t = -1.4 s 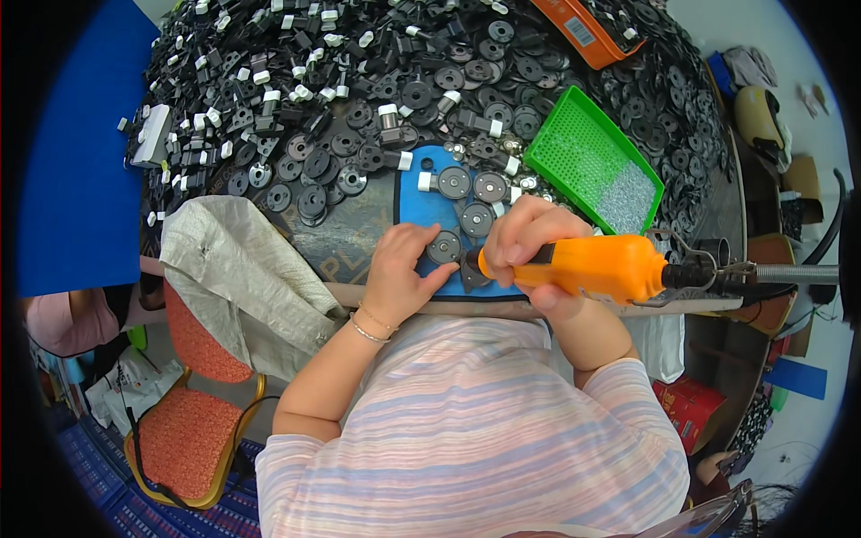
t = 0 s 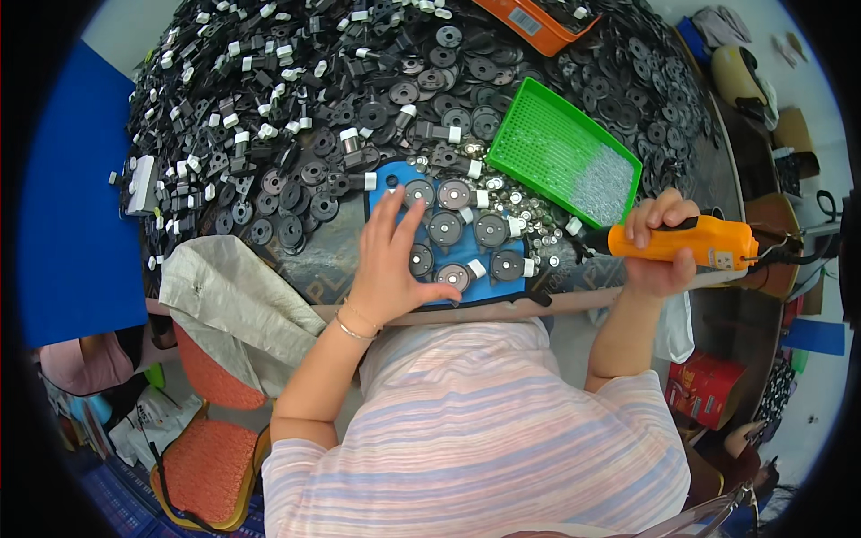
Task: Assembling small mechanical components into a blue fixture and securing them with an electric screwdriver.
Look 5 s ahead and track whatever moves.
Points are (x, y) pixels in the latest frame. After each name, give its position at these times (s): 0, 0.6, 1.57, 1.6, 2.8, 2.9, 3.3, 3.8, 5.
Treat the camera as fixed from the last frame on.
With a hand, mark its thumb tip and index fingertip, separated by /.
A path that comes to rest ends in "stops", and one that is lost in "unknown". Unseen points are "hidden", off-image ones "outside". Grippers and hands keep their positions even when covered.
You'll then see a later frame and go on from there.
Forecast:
orange electric screwdriver: (679, 242) (683, 263) (713, 230) stops
orange metal tin: (535, 19) (535, 19) (535, 19) (535, 19) (535, 19) (535, 19) (535, 19) outside (245, 173)
handful of black pulley assemblies: (456, 204) (458, 206) (463, 231) (461, 230) (441, 208) (446, 207) outside outside hidden
cluster of black pulley assemblies: (439, 258) (439, 258) (448, 269) (447, 271) (437, 262) (438, 259) (431, 255) (435, 239) hidden
left hand: (457, 293)/(422, 201) (447, 191)/(434, 162) (465, 309)/(446, 257) (468, 315)/(448, 257) (440, 281)/(434, 244) (438, 278)/(436, 239) (429, 279)/(433, 246) (444, 261)/(440, 225) (455, 240)/(459, 206)
right hand: (690, 261)/(668, 218) (675, 283)/(655, 237) (488, 277)/(468, 258) (489, 275)/(468, 258) (466, 257)/(424, 209) (468, 254)/(432, 212) (512, 7)/outside (517, 47)/(528, 30) (353, 227)/(332, 204)

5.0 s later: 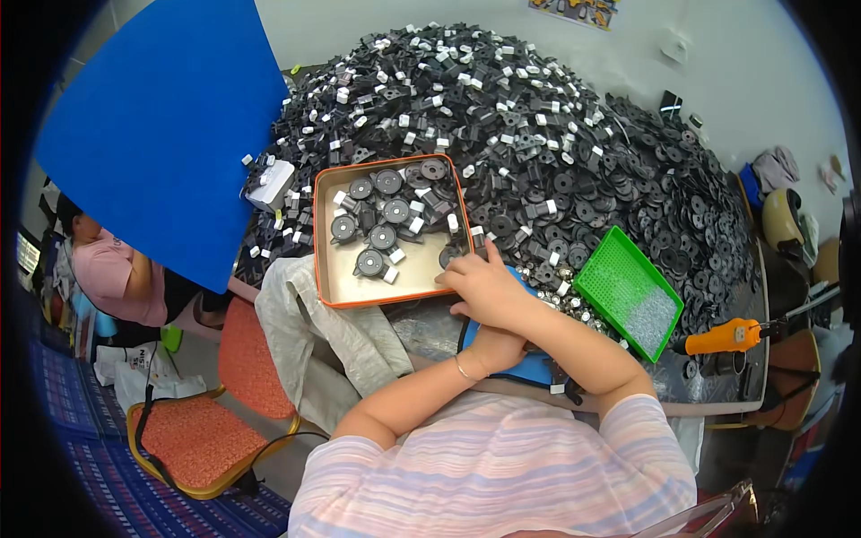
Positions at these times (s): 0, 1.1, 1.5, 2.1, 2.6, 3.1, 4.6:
black pulley assembly with white tab: (560, 378) (563, 367) (451, 270) (418, 277) stops
black plastic disc: (452, 257) (452, 257) (526, 185) (601, 111) (636, 76) hidden hidden
black plastic disc: (433, 169) (433, 169) (433, 169) (433, 169) (448, 179) (451, 185) (480, 174)
left hand: (528, 340)/(540, 314) (335, 249)/(321, 219) (402, 259)/(413, 239) (404, 261)/(405, 237) (445, 209)/(448, 181) (430, 196)/(439, 191) (445, 183)/(438, 174)
right hand: (459, 305)/(450, 281) (557, 382)/(562, 359) (460, 269)/(457, 264) (452, 279)/(443, 275) (635, 78)/(637, 85) (463, 209)/(456, 187) (492, 188)/(484, 177)

